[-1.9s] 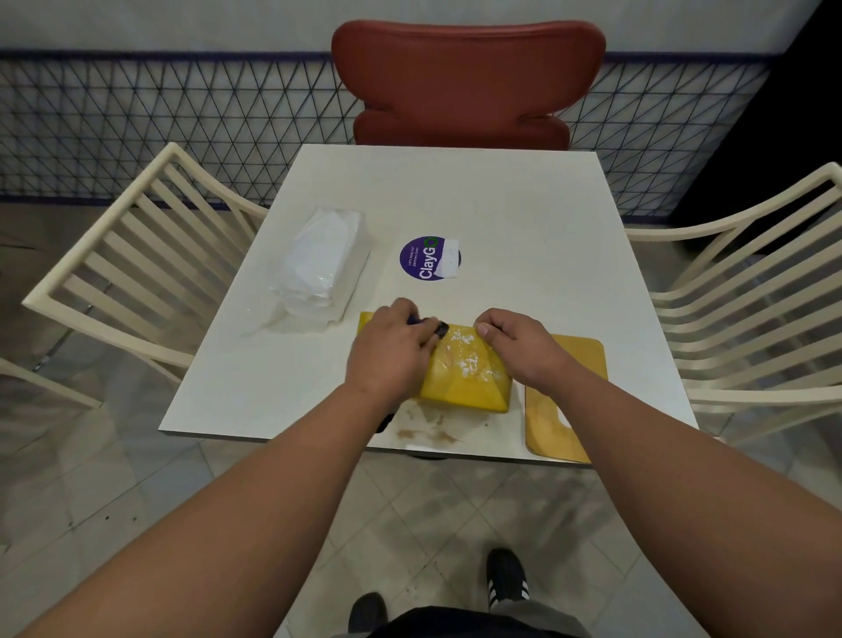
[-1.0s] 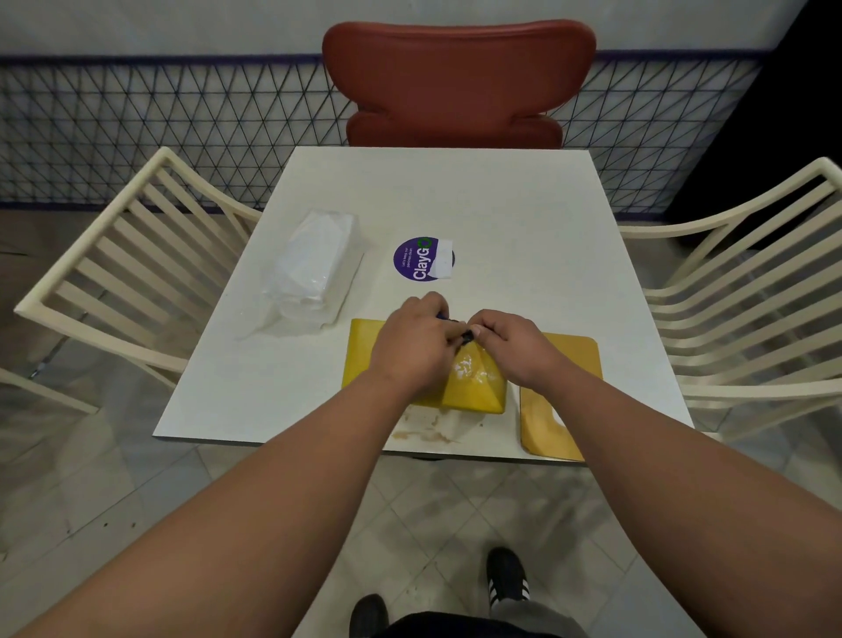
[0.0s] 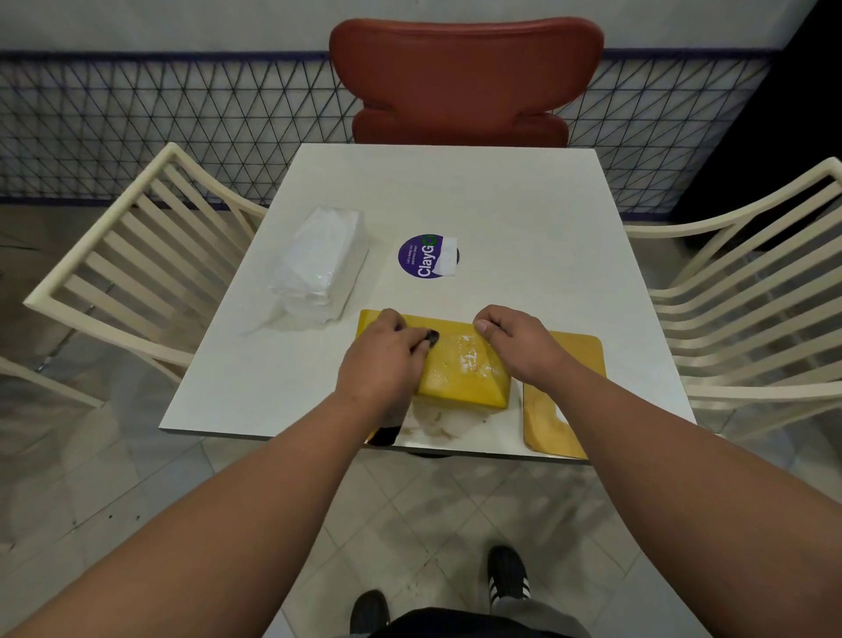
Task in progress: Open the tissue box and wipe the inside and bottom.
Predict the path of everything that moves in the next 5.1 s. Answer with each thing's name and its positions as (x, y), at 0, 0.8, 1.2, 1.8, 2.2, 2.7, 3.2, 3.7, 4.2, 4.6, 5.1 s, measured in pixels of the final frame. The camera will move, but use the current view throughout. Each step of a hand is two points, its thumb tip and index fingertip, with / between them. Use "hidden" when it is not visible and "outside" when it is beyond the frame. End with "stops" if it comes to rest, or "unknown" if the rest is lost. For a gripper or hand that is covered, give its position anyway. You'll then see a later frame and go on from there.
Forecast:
grey, black and orange cloth: (400, 389) (406, 386) (399, 406) (409, 414) (409, 416) (371, 402) (370, 400) (408, 386) (410, 392) (411, 392) (422, 407)
left hand: (429, 337)/(429, 328) (439, 332)/(443, 323) (422, 364)/(423, 356) (430, 370)/(431, 360) (431, 370)/(432, 361) (383, 344)/(384, 337) (385, 341)/(387, 336) (438, 323)/(434, 303) (441, 327)/(435, 312) (443, 325)/(433, 307) (454, 341)/(448, 338)
right hand: (480, 321)/(473, 331) (480, 321)/(473, 332) (481, 321)/(473, 332) (480, 321)/(474, 332) (481, 322)/(474, 333) (482, 322)/(475, 334) (483, 321)/(475, 332) (478, 323)/(472, 335) (506, 326)/(492, 336) (508, 330)/(499, 342) (506, 330)/(500, 345)

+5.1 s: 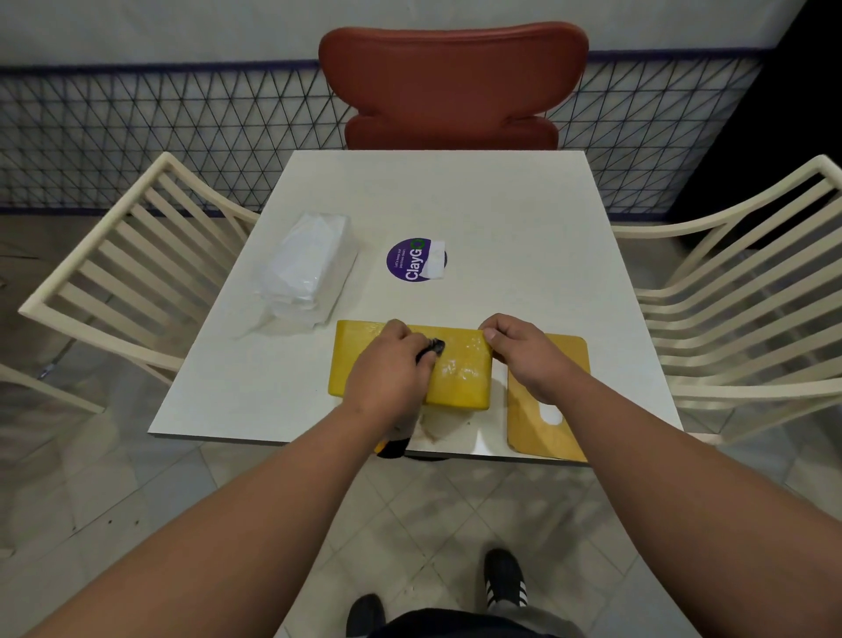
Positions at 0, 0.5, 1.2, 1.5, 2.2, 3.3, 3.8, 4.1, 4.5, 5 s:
grey, black and orange cloth: (401, 409) (429, 425) (427, 415) (406, 402) (442, 400) (435, 411) (433, 373) (426, 385) (334, 380) (462, 393)
left hand: (432, 343)/(428, 340) (465, 371)/(461, 365) (453, 361)/(451, 362) (426, 336)/(425, 334) (471, 336)/(468, 335) (469, 358)/(470, 354) (452, 327)/(450, 324) (444, 321)/(442, 317) (333, 315)/(333, 318) (483, 325)/(480, 322)

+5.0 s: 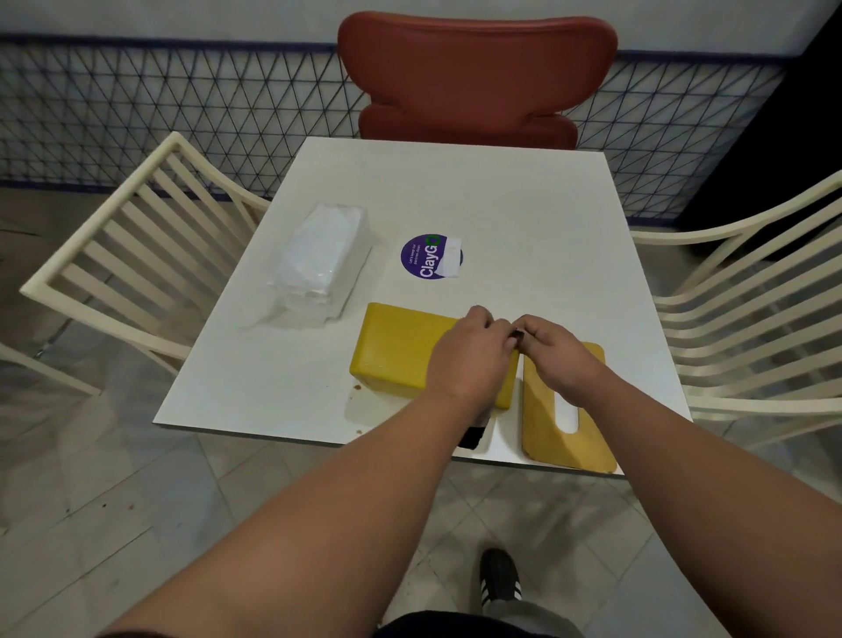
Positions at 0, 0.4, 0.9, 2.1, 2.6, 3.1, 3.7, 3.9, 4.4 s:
yellow plastic tissue box: (434, 357) (440, 356) (434, 358) (415, 325) (426, 336) stops
grey, black and orange cloth: (482, 399) (380, 371) (368, 376) (353, 363) (345, 368) (347, 330) (348, 317) (362, 309) (393, 288)
left hand: (508, 330)/(502, 326) (384, 306)/(383, 305) (366, 313)/(366, 309) (330, 287)/(338, 277) (341, 288)/(353, 286) (387, 282)/(387, 254) (379, 271)/(384, 247) (406, 274)/(415, 258) (407, 285)/(413, 275)
right hand: (515, 333)/(505, 345) (514, 326)/(507, 342) (437, 307)/(429, 293) (468, 279)/(458, 289) (479, 296)/(469, 314) (475, 298)/(466, 314) (477, 295)/(466, 311) (478, 291)/(469, 307) (478, 289)/(469, 304)

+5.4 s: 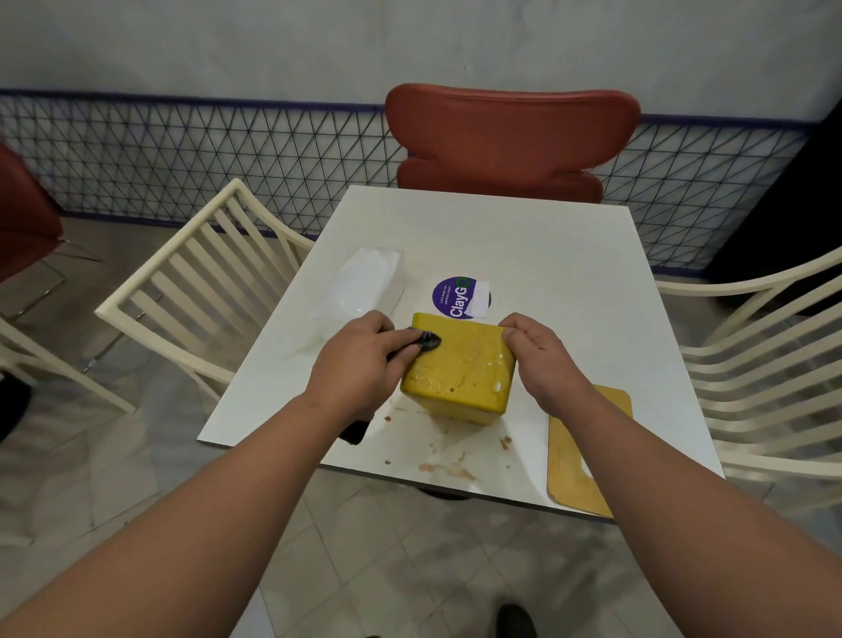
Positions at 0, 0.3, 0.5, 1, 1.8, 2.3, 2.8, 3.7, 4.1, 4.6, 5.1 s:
grey, black and orange cloth: (383, 387) (386, 389) (380, 427) (401, 430) (404, 439) (412, 428) (418, 426) (423, 432) (451, 438) (438, 431) (475, 421)
left hand: (416, 344)/(420, 328) (412, 343)/(416, 328) (406, 382)/(408, 366) (424, 395)/(421, 379) (423, 386)/(422, 372) (432, 369)/(425, 359) (446, 376)/(440, 369) (456, 388)/(453, 379) (482, 398)/(479, 387) (468, 390)/(464, 381) (502, 392)/(493, 390)

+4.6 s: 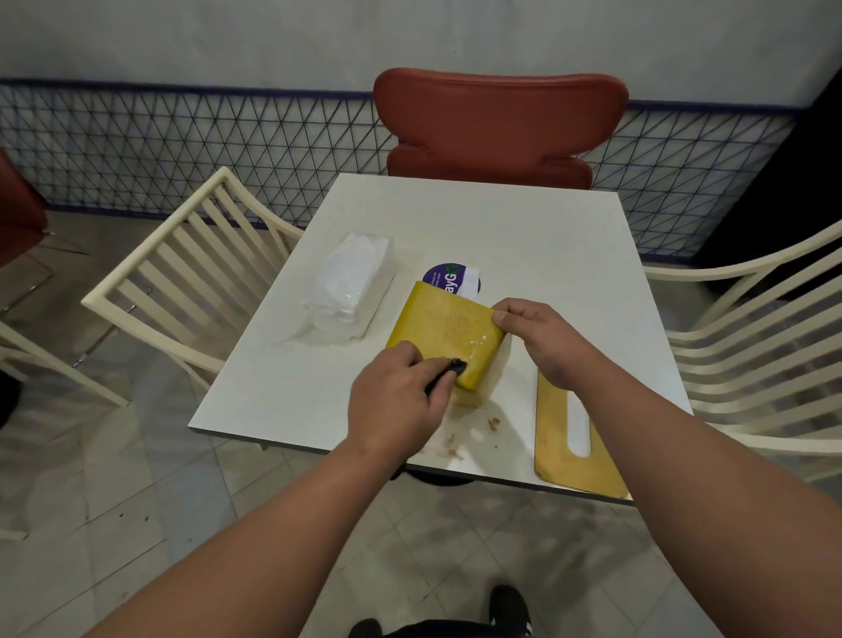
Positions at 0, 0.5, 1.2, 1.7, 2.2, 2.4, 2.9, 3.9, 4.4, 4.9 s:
yellow plastic tissue box: (446, 338) (449, 339) (450, 340) (454, 341) (453, 344) (452, 346) (452, 345) (458, 349) stops
grey, black and orange cloth: (424, 409) (461, 399) (460, 414) (423, 402) (413, 400) (435, 413) (409, 393) (414, 369) (402, 364) (469, 356)
left hand: (452, 368)/(450, 361) (486, 370)/(479, 369) (490, 373)/(483, 373) (450, 353)/(447, 353) (438, 350)/(433, 349) (465, 365)/(463, 362) (432, 340)/(428, 338) (440, 312)/(439, 311) (419, 298)/(415, 302) (501, 294)/(489, 290)
right hand: (491, 314)/(487, 331) (491, 315)/(488, 332) (496, 313)/(495, 329) (499, 311)/(498, 329) (496, 313)/(495, 332) (496, 314)/(496, 333) (494, 314)/(494, 333) (499, 317)/(501, 336) (513, 321)/(498, 330) (511, 314)/(498, 328)

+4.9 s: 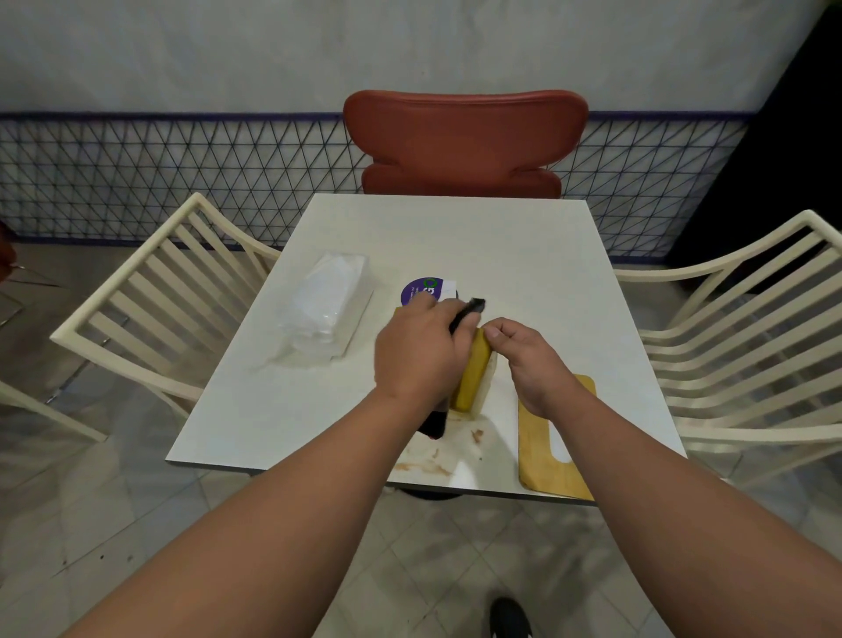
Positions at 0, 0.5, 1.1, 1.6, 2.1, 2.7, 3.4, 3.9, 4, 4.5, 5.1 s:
yellow plastic tissue box: (438, 364) (437, 364) (433, 359) (431, 360) (431, 362) (430, 362) (433, 365) (436, 360) (430, 360) (419, 381) (417, 407)
grey, black and orange cloth: (443, 371) (440, 370) (465, 379) (476, 378) (456, 372) (468, 375) (408, 372) (416, 380) (452, 392) (370, 394) (320, 428)
left hand: (471, 308)/(460, 305) (453, 330)/(449, 319) (486, 355)/(479, 343) (488, 374)/(483, 359) (471, 356)/(466, 344) (478, 368)/(474, 355) (413, 325)/(408, 314) (425, 327)/(422, 316) (475, 350)/(474, 333) (383, 318)/(352, 334) (344, 369)/(336, 374)
right hand: (484, 327)/(472, 341) (481, 326)/(472, 340) (480, 330)/(470, 340) (488, 340)/(485, 344) (481, 328)/(471, 343) (479, 334)/(474, 347) (480, 332)/(472, 348) (480, 330)/(472, 347) (477, 331)/(464, 344) (419, 356)/(416, 369) (461, 355)/(480, 336)

